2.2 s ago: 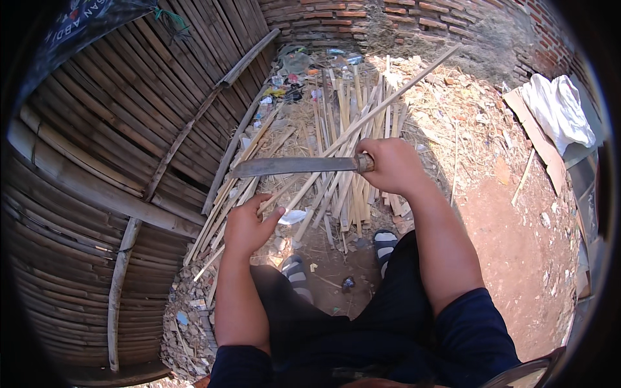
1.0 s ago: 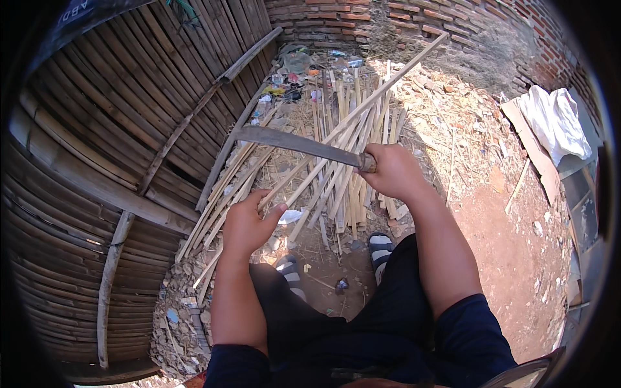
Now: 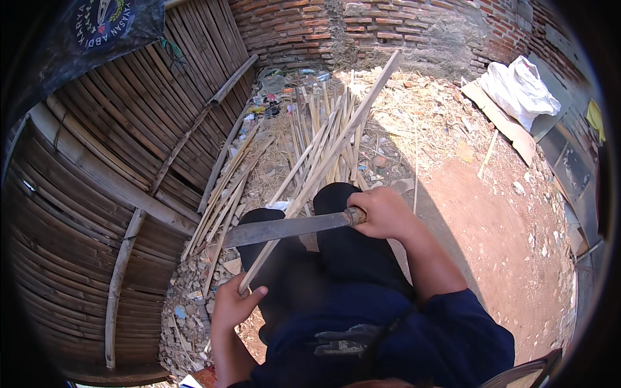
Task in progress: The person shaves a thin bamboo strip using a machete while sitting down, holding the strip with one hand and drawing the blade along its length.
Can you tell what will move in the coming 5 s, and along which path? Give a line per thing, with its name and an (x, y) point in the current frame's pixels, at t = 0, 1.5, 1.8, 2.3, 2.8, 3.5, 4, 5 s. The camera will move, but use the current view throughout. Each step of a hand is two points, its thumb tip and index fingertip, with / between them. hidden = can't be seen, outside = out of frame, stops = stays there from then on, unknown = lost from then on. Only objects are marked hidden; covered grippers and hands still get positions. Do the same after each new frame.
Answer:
machete with wooden handle: (299, 226) (334, 193) (342, 179) (317, 204) (336, 168) (302, 232) (301, 223) (358, 148)
long thin bamboo strip: (307, 189) (339, 185) (338, 183) (331, 195) (328, 210) (321, 210) (320, 203) (314, 206)
left hand: (265, 291)/(254, 276) (274, 287)/(264, 273) (269, 271)/(253, 258) (266, 268)/(250, 256) (260, 273)/(252, 259) (257, 273)/(249, 259) (267, 272)/(258, 262) (263, 278)/(248, 266)
right hand: (352, 221)/(357, 208) (386, 202)/(393, 190) (387, 202)/(395, 193) (367, 214)/(373, 203) (372, 205)/(380, 198) (357, 229)/(357, 218) (352, 230)/(355, 218) (384, 184)/(392, 180)

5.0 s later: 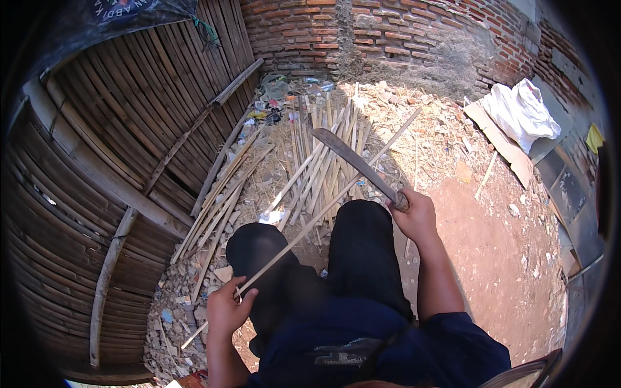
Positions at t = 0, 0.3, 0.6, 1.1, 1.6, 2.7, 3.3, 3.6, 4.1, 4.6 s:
machete with wooden handle: (361, 166) (305, 249) (365, 169) (367, 170) (353, 186) (327, 210) (347, 183) (305, 235) (342, 187) (363, 171)
long thin bamboo strip: (312, 223) (317, 226) (307, 230) (303, 232) (306, 236) (313, 231) (308, 230) (320, 222) (322, 233) (318, 225)
left hand: (256, 293)/(241, 280) (271, 285)/(257, 273) (254, 293)/(239, 279) (253, 294)/(236, 280) (254, 290)/(237, 272) (269, 301)/(257, 286) (264, 307)/(251, 292) (280, 302)/(268, 288) (274, 309)/(262, 296) (271, 309)/(261, 295)
right hand: (386, 205)/(393, 201) (352, 246)/(352, 235) (390, 209)/(399, 205) (391, 210)/(400, 204) (382, 216)/(390, 209) (370, 225)/(375, 219) (381, 209)/(389, 205) (354, 242)/(358, 234) (378, 217)/(386, 211) (386, 214)/(395, 210)

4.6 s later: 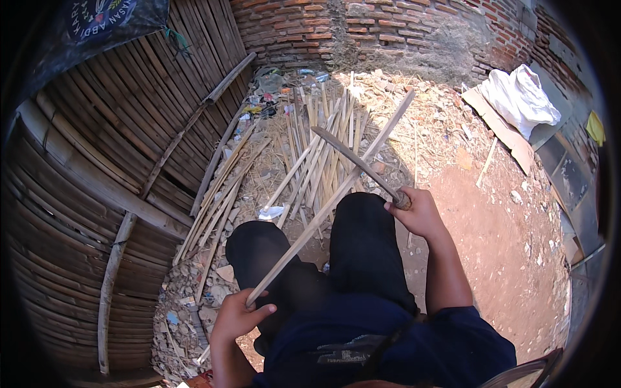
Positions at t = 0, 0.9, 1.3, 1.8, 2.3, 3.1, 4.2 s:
machete with wooden handle: (361, 164) (308, 255) (330, 199) (340, 190) (348, 178) (304, 272) (313, 249)
long thin bamboo strip: (316, 221) (330, 228) (326, 216) (321, 209) (317, 206) (334, 193) (341, 204)
left hand: (273, 308)/(263, 295) (286, 308)/(279, 292) (284, 307)/(277, 291) (278, 311)/(273, 296) (278, 309)/(273, 292) (286, 315)/(290, 305) (288, 311)/(289, 301)
right hand: (386, 208)/(395, 203) (357, 252)/(360, 239) (367, 227)/(373, 218) (375, 221)/(381, 215) (378, 213)/(385, 203) (357, 252)/(354, 241) (364, 241)/(366, 230)

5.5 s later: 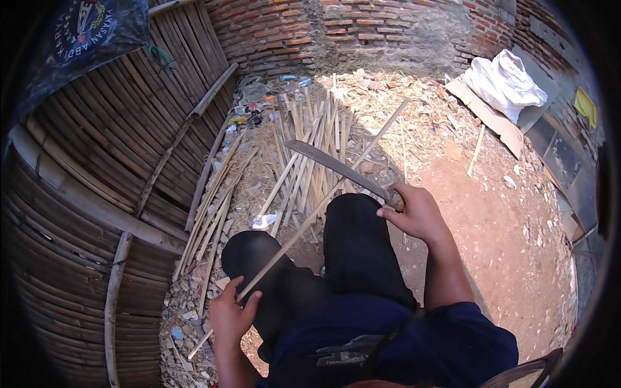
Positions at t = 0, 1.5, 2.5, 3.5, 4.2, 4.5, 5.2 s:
machete with wooden handle: (347, 172) (334, 205) (324, 208) (345, 178) (381, 162) (312, 248) (321, 223)
long thin bamboo strip: (307, 222) (312, 215) (314, 214) (309, 220) (308, 236) (328, 226) (314, 189)
left hand: (260, 295)/(240, 280) (263, 287)/(243, 270) (275, 287)/(254, 270) (258, 295)/(240, 278) (251, 300)/(233, 285) (266, 287)/(249, 272) (243, 284)/(232, 272)
right hand: (381, 212)/(391, 196) (374, 227)/(384, 213) (366, 237)/(373, 222) (377, 213)/(387, 202) (398, 208)/(405, 200) (356, 255)/(360, 242) (367, 238)/(373, 226)

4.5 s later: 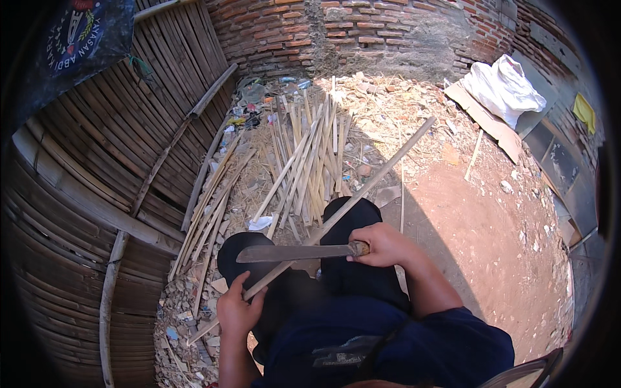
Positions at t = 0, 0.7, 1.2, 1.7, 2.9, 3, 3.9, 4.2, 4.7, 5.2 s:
machete with wooden handle: (306, 252) (315, 227) (297, 253) (294, 238) (311, 198) (297, 219) (317, 191) (314, 209) (286, 264) (289, 268)
long thin bamboo strip: (322, 230) (308, 193) (312, 205) (295, 203) (301, 209) (303, 209) (300, 206) (304, 201) (300, 215) (306, 221)
left hand: (260, 291)/(243, 275) (237, 287)/(226, 276) (242, 289)/(231, 277) (241, 293)/(225, 280) (251, 295)/(233, 282) (252, 295)/(235, 281) (245, 306)/(233, 289) (252, 301)/(238, 286) (262, 302)/(248, 287) (259, 297)/(241, 282)
right hand: (350, 258)/(354, 246) (360, 242)/(366, 230) (347, 258)/(348, 242) (347, 248)/(349, 233) (349, 228)/(358, 217) (344, 238)/(351, 226) (356, 225)/(362, 214) (356, 229)/(362, 219) (341, 256)/(340, 245) (343, 260)/(343, 248)

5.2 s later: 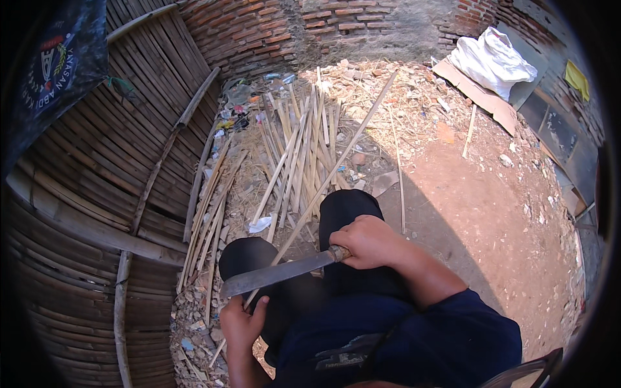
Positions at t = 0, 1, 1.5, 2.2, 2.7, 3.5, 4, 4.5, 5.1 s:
machete with wooden handle: (289, 270) (300, 220) (310, 199) (305, 259) (296, 253) (316, 189) (322, 181) (320, 186) (322, 180)
long thin bamboo strip: (303, 219) (316, 224) (316, 226) (315, 237) (291, 234) (270, 245) (280, 252) (271, 250) (281, 251)
left hand: (263, 301)/(244, 287) (279, 299)/(256, 284) (279, 305)/(257, 289) (292, 302)/(273, 284) (281, 298)/(263, 283) (259, 312)/(242, 296) (266, 314)/(251, 298) (258, 312)/(240, 297) (251, 307)/(236, 293)
right hand: (344, 257)/(343, 244) (347, 240)/(351, 227) (354, 227)/(360, 215) (350, 258)/(351, 245) (344, 241)/(342, 229) (353, 208)/(362, 202) (357, 212)/(363, 201) (356, 222)/(360, 210) (357, 213)/(363, 202)

